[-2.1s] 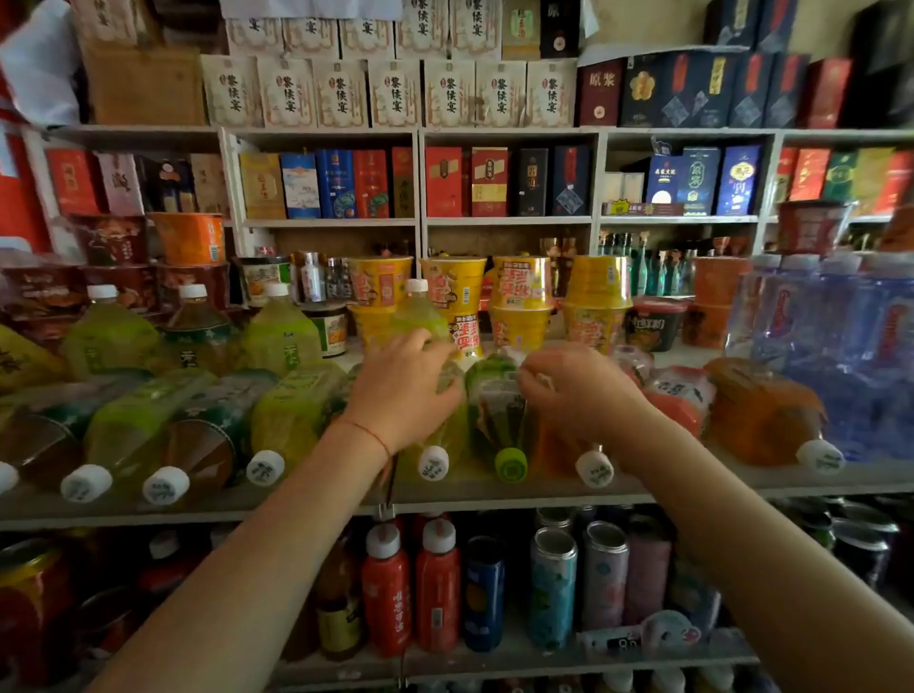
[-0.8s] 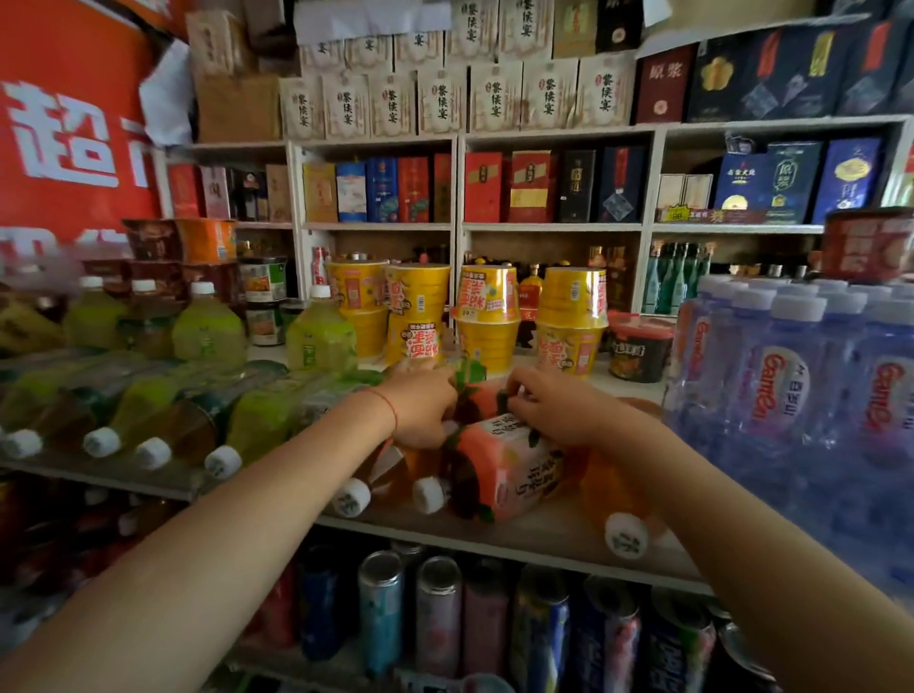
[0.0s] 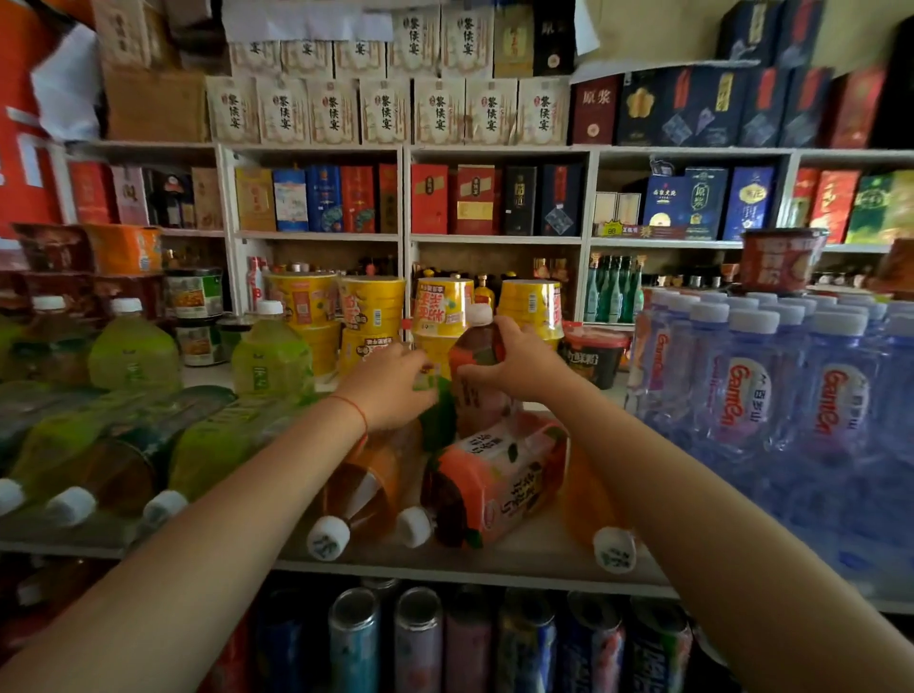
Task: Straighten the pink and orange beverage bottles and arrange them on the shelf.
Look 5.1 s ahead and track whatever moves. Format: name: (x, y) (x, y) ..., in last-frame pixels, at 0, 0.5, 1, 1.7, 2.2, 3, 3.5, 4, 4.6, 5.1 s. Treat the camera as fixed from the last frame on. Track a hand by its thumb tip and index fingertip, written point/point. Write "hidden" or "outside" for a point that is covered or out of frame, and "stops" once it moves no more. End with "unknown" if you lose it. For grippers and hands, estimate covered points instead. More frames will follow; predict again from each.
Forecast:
pink tea bottle: (481, 374) (492, 397) (504, 350) stops
pink tea bottle: (493, 479) (493, 479) (493, 479) (493, 479) (493, 479) (493, 479) (493, 479) (493, 479) (498, 456) (481, 422)
orange drink bottle: (368, 483) (368, 483) (368, 483) (368, 483) (368, 483) (350, 488) (359, 436) (389, 411) (387, 414) (390, 396)
green tea bottle with green cap: (436, 407) (436, 407) (428, 413) (424, 403) (374, 357) (401, 335) stops
left hand: (440, 384)/(433, 354) (372, 388)/(363, 391) (321, 381)/(322, 392) (318, 382)/(325, 391) (324, 382)/(330, 386) (320, 422)/(341, 422) (342, 447)/(342, 382) (428, 415)/(368, 350) (379, 410)/(375, 380) (474, 448)/(413, 373)
right hand: (458, 371)/(489, 321) (436, 339)/(452, 309) (353, 392)/(345, 381) (372, 403)/(361, 368) (359, 370)/(392, 322) (343, 569)/(326, 421) (312, 367)/(359, 386) (406, 426)/(415, 381) (389, 489)/(425, 466) (465, 303)/(479, 353)

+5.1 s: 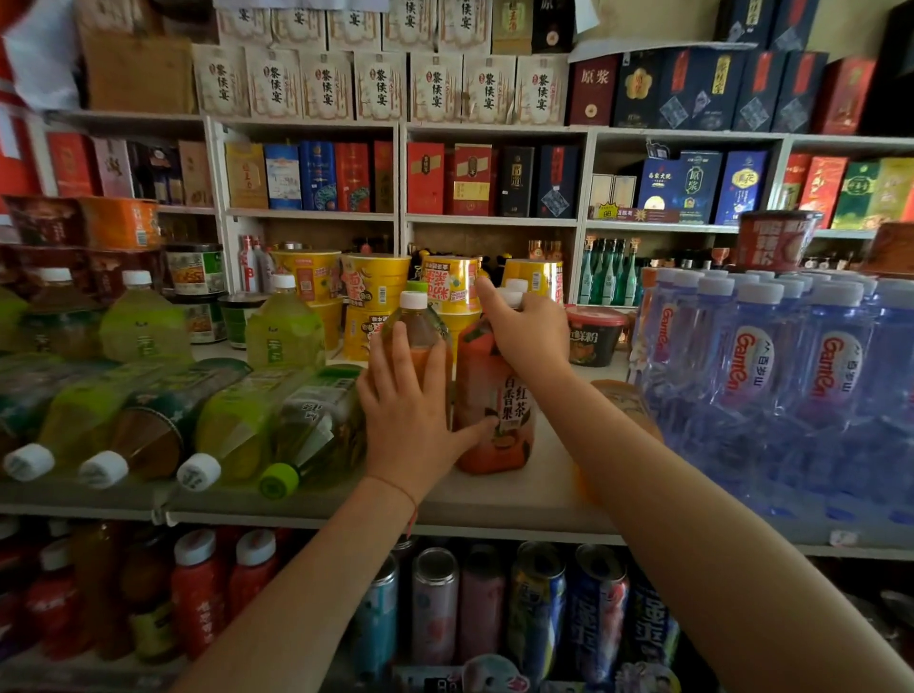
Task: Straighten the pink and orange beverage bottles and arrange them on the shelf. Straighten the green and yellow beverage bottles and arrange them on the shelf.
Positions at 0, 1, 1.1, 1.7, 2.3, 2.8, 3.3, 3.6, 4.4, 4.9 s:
pink tea bottle: (496, 393) (520, 385) stops
orange drink bottle: (416, 364) (440, 393) (440, 393) (434, 387) (454, 377) (452, 386) stops
amber orange drink bottle: (621, 421) (610, 408) (602, 406) (576, 387) (592, 368) (588, 387) stops
green tea bottle with green cap: (317, 426) (317, 426) (317, 426) (317, 426) (317, 426) (317, 426) (269, 415) (297, 386) (372, 379) (391, 359)
left hand: (492, 416)/(431, 345) (615, 385)/(593, 369) (619, 332)/(596, 318) (494, 341)/(433, 291) (505, 380)/(431, 318) (301, 370)/(302, 380) (277, 378)/(276, 382) (272, 374)/(273, 385) (355, 420)/(355, 322) (270, 361)/(283, 358)
right hand: (484, 277)/(495, 326) (637, 406)/(625, 352) (601, 428)/(634, 344) (553, 413)/(622, 335) (566, 390)/(600, 335) (313, 505)/(314, 402) (232, 438)/(290, 377) (257, 317)/(302, 353) (331, 389)/(328, 316) (308, 414)/(306, 361)

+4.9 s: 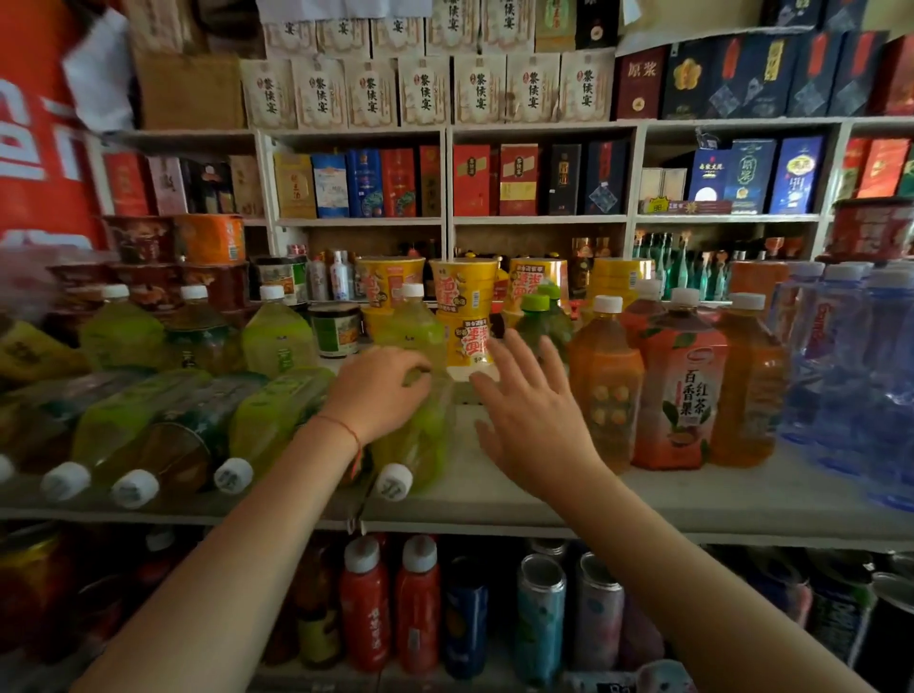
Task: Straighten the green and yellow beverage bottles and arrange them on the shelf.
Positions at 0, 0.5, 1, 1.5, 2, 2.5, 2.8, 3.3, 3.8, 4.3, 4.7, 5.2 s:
green tea bottle with green cap: (537, 364) (533, 385) stops
light green drink bottle: (417, 436) (403, 423) (441, 394) (466, 360) (467, 317) stops
tea bottle with dark green label: (330, 429) (330, 429) (330, 429) (342, 452) (331, 441) (335, 435) (334, 424) (449, 405) (468, 381) (459, 388) stops
light green drink bottle: (274, 421) (274, 421) (274, 421) (274, 421) (274, 421) (274, 421) (274, 421) (274, 421) (287, 439) (270, 433) (298, 399) (387, 377)
left hand: (431, 371)/(434, 367) (363, 397)/(378, 379) (464, 405)/(427, 349) (397, 380)/(391, 369) (306, 383)/(330, 384) (294, 411)/(331, 385) (297, 408)/(338, 363) (443, 410)/(438, 328) (330, 361)/(337, 347) (217, 414)/(263, 387) (273, 445)/(275, 347) (361, 400)/(352, 366)
right hand: (477, 422)/(470, 369) (377, 460)/(385, 403) (417, 325)/(433, 282) (452, 398)/(437, 333) (366, 456)/(327, 375) (314, 478)/(325, 391) (304, 445)/(313, 385) (426, 322)/(459, 305) (372, 375)/(379, 335) (261, 473)/(237, 389) (267, 343)/(290, 352) (332, 359)/(352, 315)

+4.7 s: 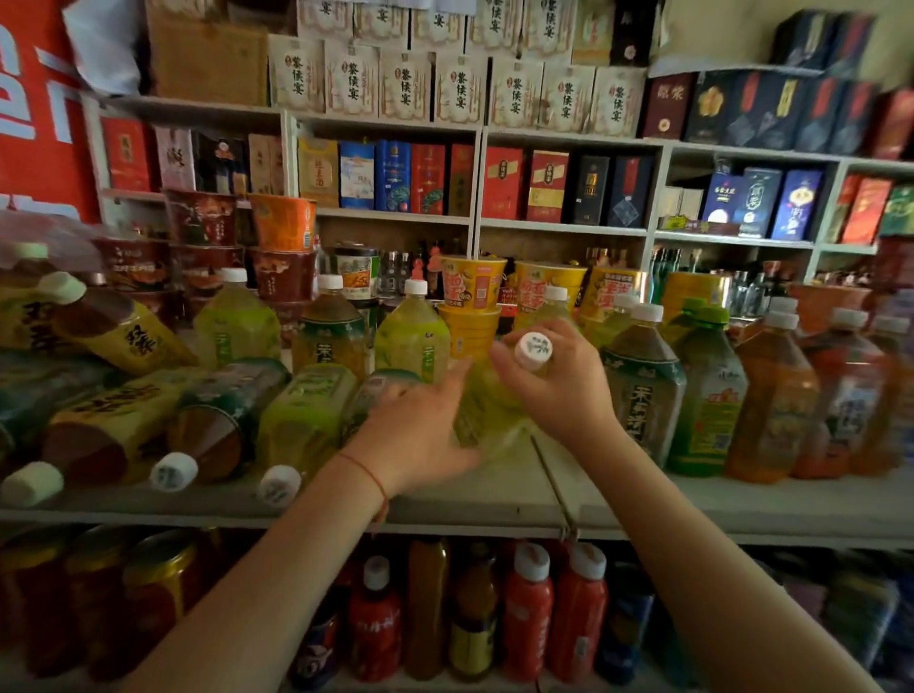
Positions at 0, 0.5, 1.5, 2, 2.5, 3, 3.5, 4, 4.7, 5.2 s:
light green drink bottle: (503, 400) (554, 379) stops
tea bottle with dark green label: (374, 400) (374, 400) (388, 441) (427, 423) (467, 378) (469, 364) (472, 367) (491, 355) (452, 339) (452, 339)
light green drink bottle: (304, 426) (304, 426) (304, 426) (304, 426) (304, 426) (304, 426) (304, 426) (304, 426) (292, 430) (301, 394)
left hand: (497, 447)/(479, 345) (539, 402)/(519, 366) (389, 388)/(397, 375) (450, 391)/(460, 374) (455, 383)/(456, 323) (457, 432)/(441, 378) (475, 432)/(443, 381) (479, 443)/(478, 422) (241, 397)/(270, 380) (237, 443)/(185, 365)
right hand: (494, 342)/(503, 351) (513, 360)/(528, 315) (396, 498)/(386, 381) (406, 461)/(434, 378) (463, 301)/(474, 291) (443, 368)/(443, 303) (487, 372)/(461, 299) (469, 405)/(465, 390) (266, 487)/(260, 403) (260, 319)/(292, 355)

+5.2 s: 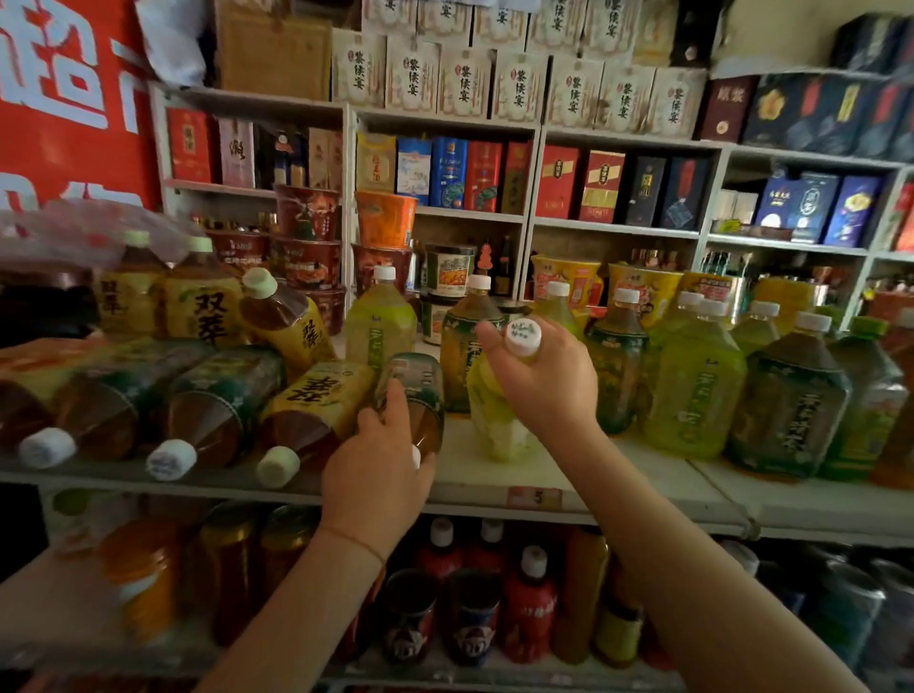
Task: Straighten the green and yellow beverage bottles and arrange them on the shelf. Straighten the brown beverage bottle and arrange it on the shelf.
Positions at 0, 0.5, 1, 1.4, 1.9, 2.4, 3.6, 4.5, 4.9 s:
light green drink bottle: (507, 393) (543, 386) (611, 397) (647, 393) stops
tea bottle with dark green label: (407, 407) (421, 399) (510, 396) (529, 402) (548, 389) (579, 382) stops
brown tea bottle with yellow label: (314, 414) (314, 414) (314, 414) (314, 414) (314, 414) (314, 414) (301, 424) (428, 359) (491, 365)
left hand: (436, 437)/(390, 362) (447, 450)/(429, 417) (549, 320)/(533, 327) (565, 308)/(552, 319) (576, 315)/(569, 311) (498, 364)/(508, 365) (267, 365)/(295, 329) (396, 365)/(411, 344) (450, 410)/(469, 363)
right hand: (482, 322)/(503, 356) (543, 305)/(548, 331) (608, 316)/(622, 288) (516, 410)/(572, 327) (545, 401)/(587, 332) (527, 414)/(519, 390) (341, 442)/(258, 372) (397, 343)/(463, 297) (459, 346)/(504, 291)

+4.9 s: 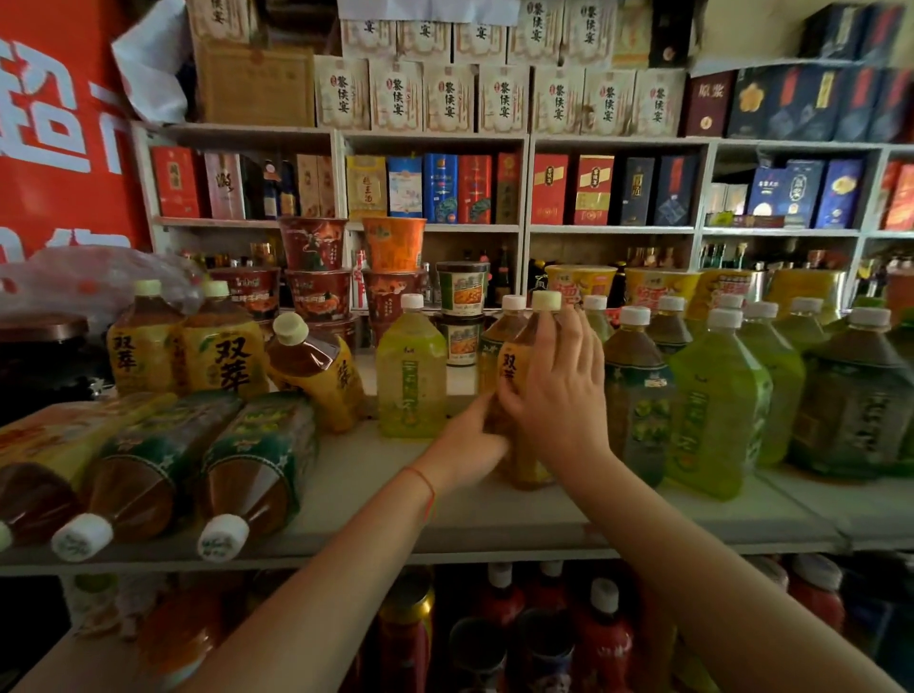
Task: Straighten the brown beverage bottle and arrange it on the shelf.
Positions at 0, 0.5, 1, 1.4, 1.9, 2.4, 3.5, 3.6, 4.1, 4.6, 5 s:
brown tea bottle with yellow label: (317, 372) (317, 372) (326, 365) (390, 396) (463, 395) (473, 393) stops
tea bottle with dark green label: (257, 464) (257, 464) (257, 464) (301, 472) (372, 467) (365, 466) (378, 394) (380, 387) (369, 403) stops
tea bottle with dark green label: (143, 464) (143, 464) (143, 464) (143, 464) (143, 464) (143, 464) (143, 464) (143, 464) (148, 482) (158, 433) (240, 397)
left hand: (503, 446)/(516, 392) (278, 351)/(281, 333) (297, 393)/(270, 340) (339, 418)/(323, 383) (421, 473)/(393, 401) (388, 448)/(372, 400) (373, 408)/(351, 359) (338, 412)/(329, 383) (145, 423)/(173, 411) (93, 419)/(148, 403) (92, 435)/(138, 441)
right hand: (506, 376)/(550, 315) (347, 401)/(361, 330) (305, 381)/(342, 330) (351, 367)/(410, 327) (434, 384)/(446, 345) (404, 517)/(362, 408) (358, 446)/(365, 411) (323, 464)/(327, 417) (97, 541)/(124, 401) (88, 378)/(156, 371) (182, 379)/(258, 326)

